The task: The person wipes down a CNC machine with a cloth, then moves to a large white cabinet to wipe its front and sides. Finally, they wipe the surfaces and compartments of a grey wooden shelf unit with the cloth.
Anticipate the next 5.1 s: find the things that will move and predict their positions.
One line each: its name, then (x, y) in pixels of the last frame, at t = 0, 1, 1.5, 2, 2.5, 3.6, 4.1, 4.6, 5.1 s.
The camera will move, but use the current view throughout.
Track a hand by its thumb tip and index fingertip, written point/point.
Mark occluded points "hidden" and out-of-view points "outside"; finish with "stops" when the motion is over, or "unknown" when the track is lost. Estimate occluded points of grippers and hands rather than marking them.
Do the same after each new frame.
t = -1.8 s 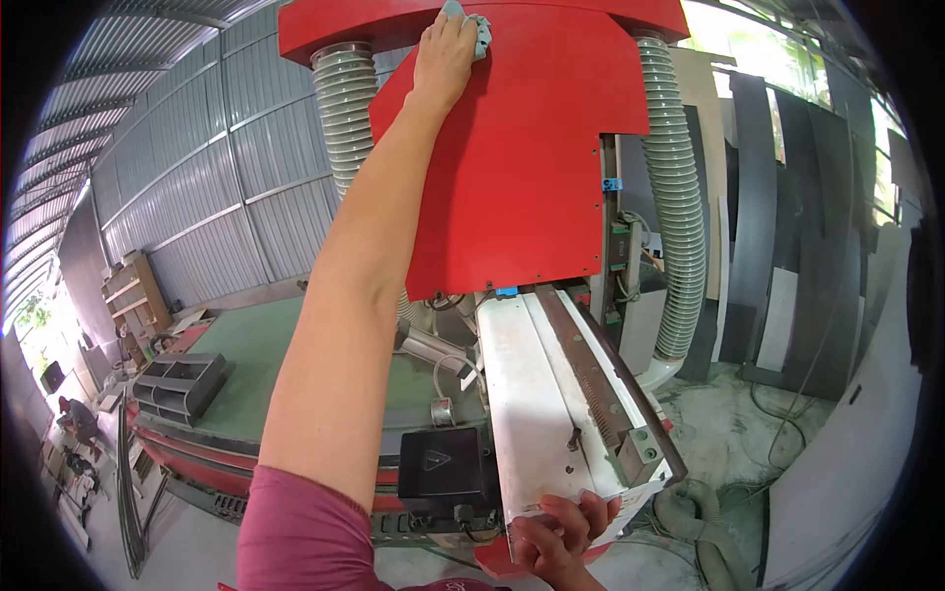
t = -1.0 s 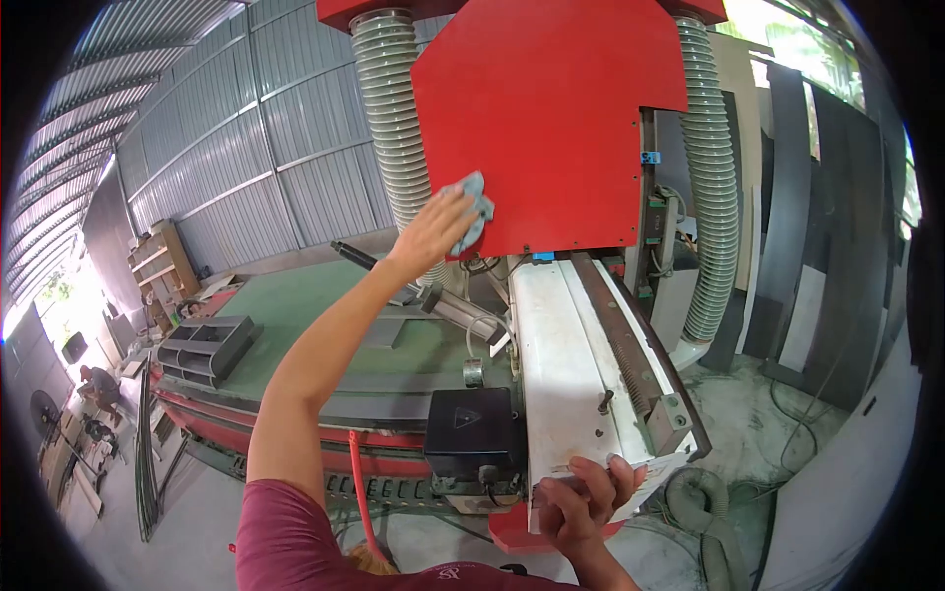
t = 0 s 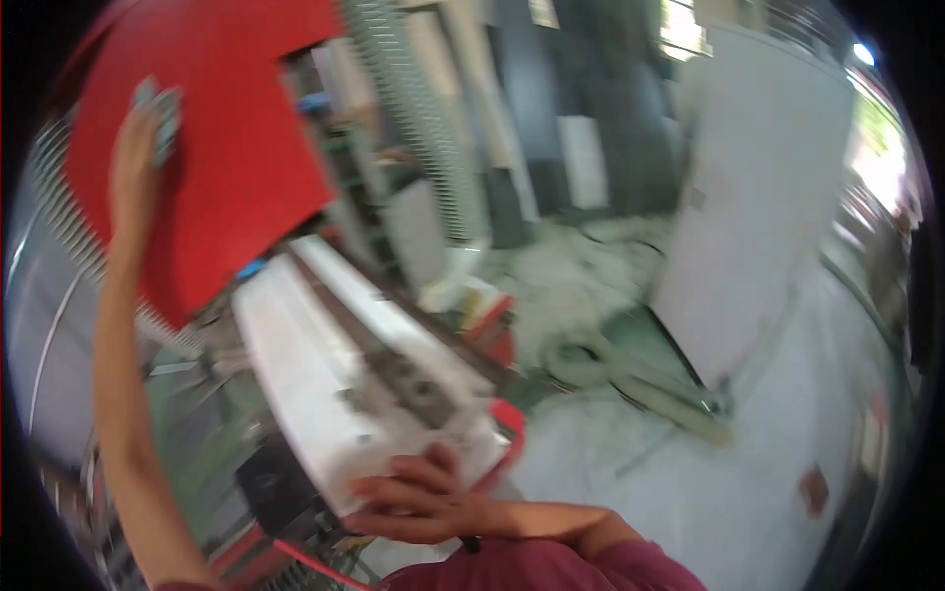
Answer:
light blue-grey cloth: (158, 118) hidden hidden hidden (767, 520) (856, 382) (861, 310) (870, 123) (824, 246)
left hand: (147, 140)/(155, 106) (113, 101)/(114, 87) (96, 219)/(96, 213) outside (763, 534)/(776, 497) (854, 390)/(847, 381) (856, 340)/(842, 340) (780, 450)/(773, 457) (781, 444)/(780, 448)
right hand: (368, 510)/(352, 511) (388, 515)/(368, 526) (438, 552)/(420, 561) (654, 529)/(644, 503) (784, 505)/(766, 497) (862, 389)/(864, 374) (863, 317)/(862, 298) unknown

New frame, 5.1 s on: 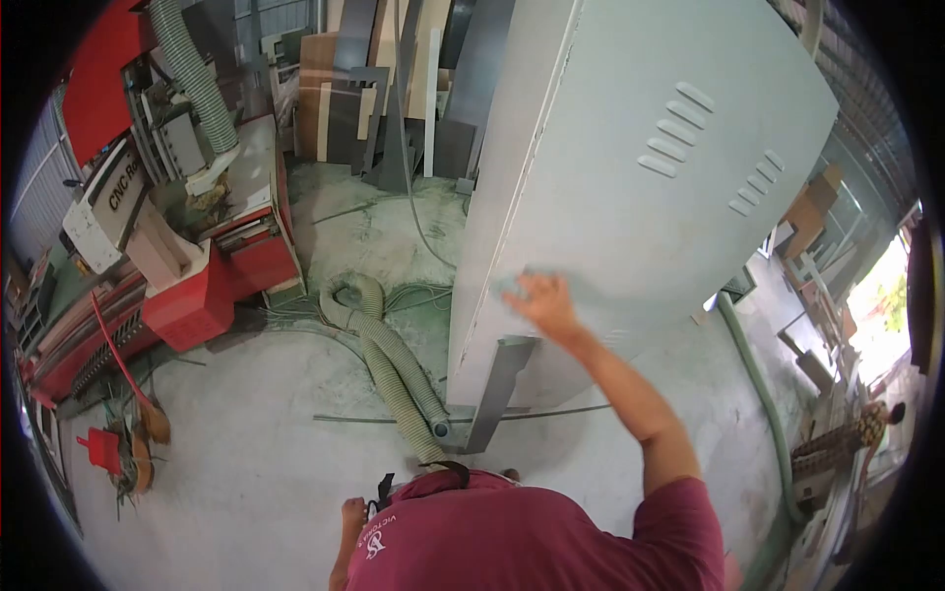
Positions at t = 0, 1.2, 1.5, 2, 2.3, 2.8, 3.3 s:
light blue-grey cloth: (534, 293) (625, 288) (758, 107) (762, 100) (813, 158) outside (830, 107)
left hand: (364, 502)/(364, 506) (416, 457)/(409, 453) (409, 436)/(402, 430) (390, 407)/(384, 400) (390, 391)/(383, 383) (359, 361)/(351, 353) (445, 278)/(427, 255)
right hand: (531, 294)/(510, 284) (622, 302)/(614, 298) (751, 119)/(753, 96) (758, 114)/(768, 87) (808, 160)/(828, 148) outside (821, 113)/(838, 95)

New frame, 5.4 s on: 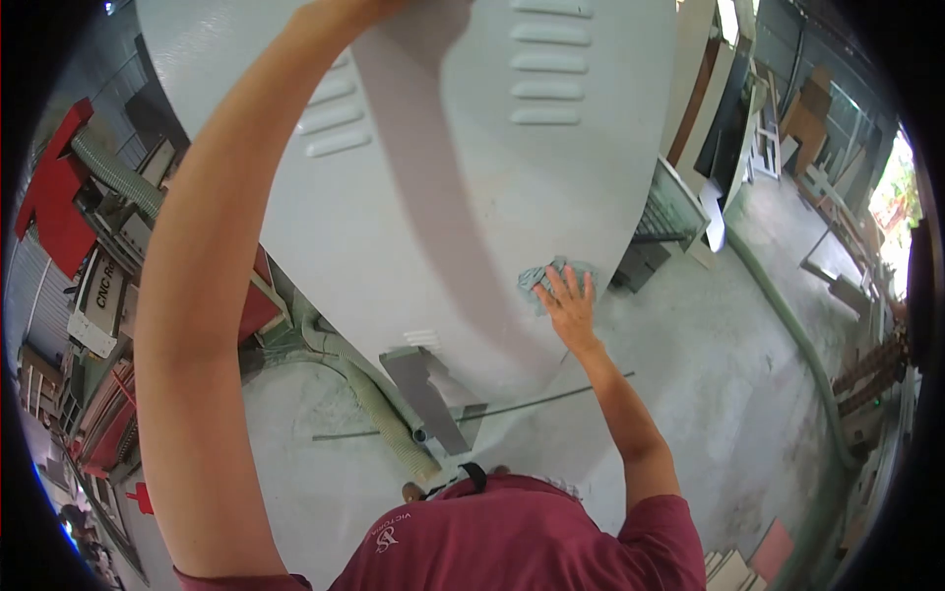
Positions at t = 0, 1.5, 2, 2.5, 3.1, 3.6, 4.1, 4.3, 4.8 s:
light blue-grey cloth: (551, 282) hidden hidden (399, 304) (190, 14) (180, 155) (388, 328) (422, 269) (201, 33)

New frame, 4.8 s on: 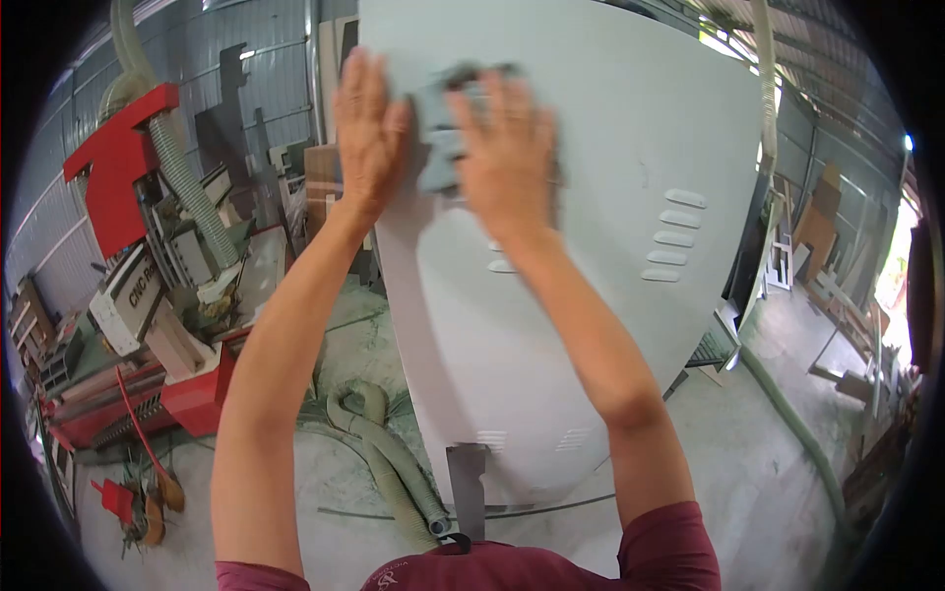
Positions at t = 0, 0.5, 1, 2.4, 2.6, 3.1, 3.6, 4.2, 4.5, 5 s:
light blue-grey cloth: (470, 126) (657, 108) (625, 61) (720, 227) (654, 369) (679, 303) (673, 197) (578, 408) (607, 267) (596, 167)
left hand: (404, 100)/(379, 55) (412, 114)/(375, 70) (399, 111)/(363, 72) (558, 118)/(561, 71) (562, 123)/(565, 75) (563, 122)/(570, 77) (545, 116)/(538, 66) (547, 116)/(538, 65) (546, 118)/(537, 67) (517, 110)/(518, 64)
right hand: (472, 143)/(459, 97) (649, 120)/(667, 80) (615, 63)/(642, 24) (710, 246)/(730, 211) (647, 375)/(654, 361) (674, 310)/(678, 289) (683, 186)/(687, 139) (584, 419)/(560, 419) (612, 281)/(593, 262) (597, 178)/(580, 145)

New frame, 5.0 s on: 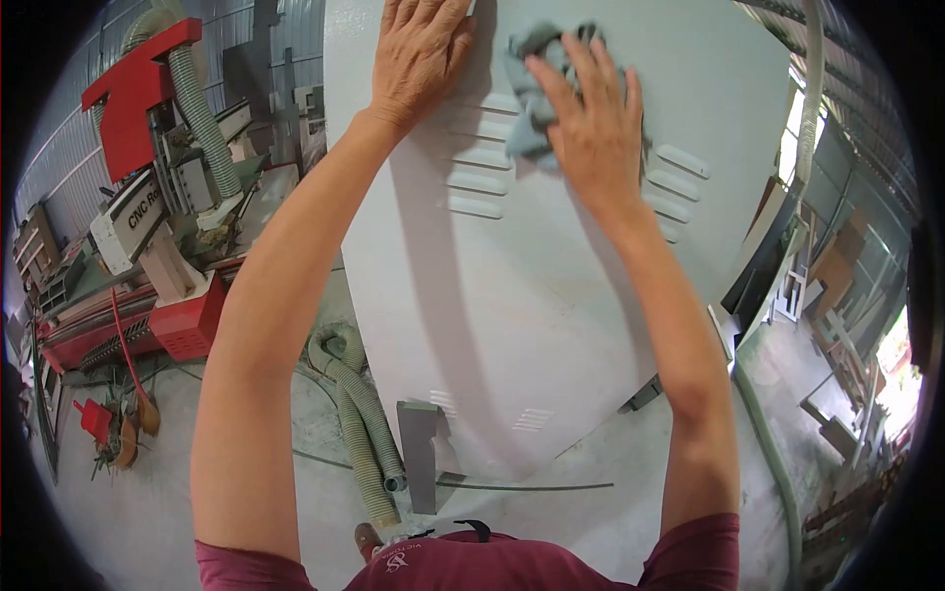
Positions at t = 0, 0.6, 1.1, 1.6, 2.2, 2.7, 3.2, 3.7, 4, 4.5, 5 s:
light blue-grey cloth: (558, 92) (551, 81) (400, 311) (340, 85) (381, 364) (492, 368) (599, 379) (642, 326) (587, 424) (654, 348) (747, 188)
left hand: (469, 25)/outside (391, 189)/(397, 139) (311, 532)/(295, 523) (268, 509)/(271, 513) (260, 540)/(260, 542) (267, 479)/(268, 478) (431, 288)/(442, 254) (461, 279)/(459, 240) unknown
right hand: (564, 108)/(534, 60) (565, 104)/(515, 53) (412, 314)/(378, 311) (345, 61)/(308, 27) (388, 376)/(358, 369) (474, 368)/(510, 372) (579, 369)/(617, 375) (615, 332)/(658, 321) (591, 420)/(601, 431) (636, 358)/(675, 350) (733, 203)/(768, 168)

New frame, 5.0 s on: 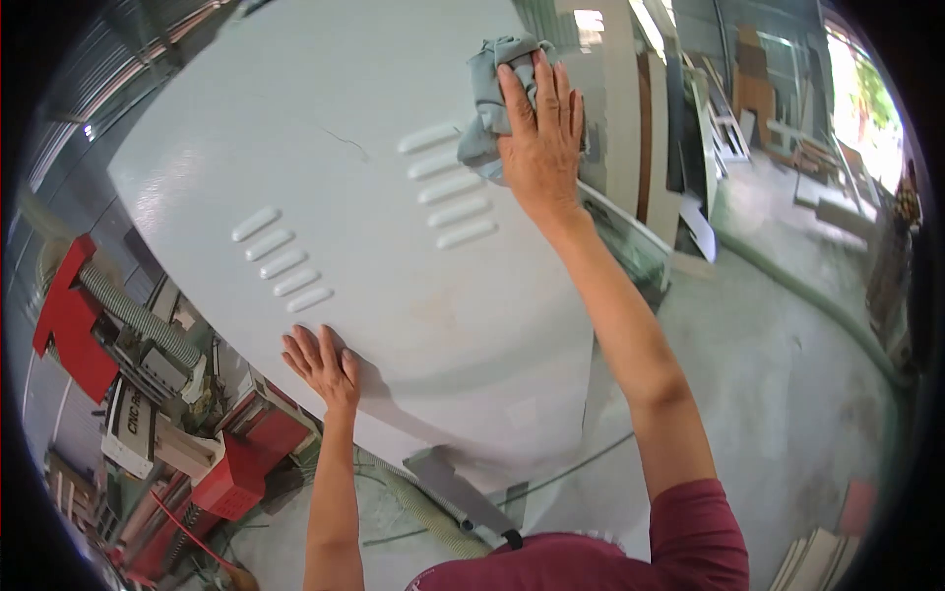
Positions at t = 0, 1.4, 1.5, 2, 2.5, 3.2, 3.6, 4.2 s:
light blue-grey cloth: (505, 106) (230, 353) (299, 399) (233, 335) (220, 184) (329, 221) (405, 75) (553, 334)
left hand: (343, 349)/(319, 326) (304, 472)/(292, 458) (302, 477)/(292, 463) (351, 522)/(352, 521) (396, 586)/(391, 586) (405, 577)/(401, 574) (409, 583)/(401, 582) (398, 556)/(400, 555)
right hand: (510, 130)/(502, 73) (243, 364)/(212, 370) (308, 415)/(283, 420) (248, 347)/(209, 352) (243, 199)/(190, 177) (352, 222)/(306, 198) (431, 76)/(417, 16) (539, 337)/(574, 320)

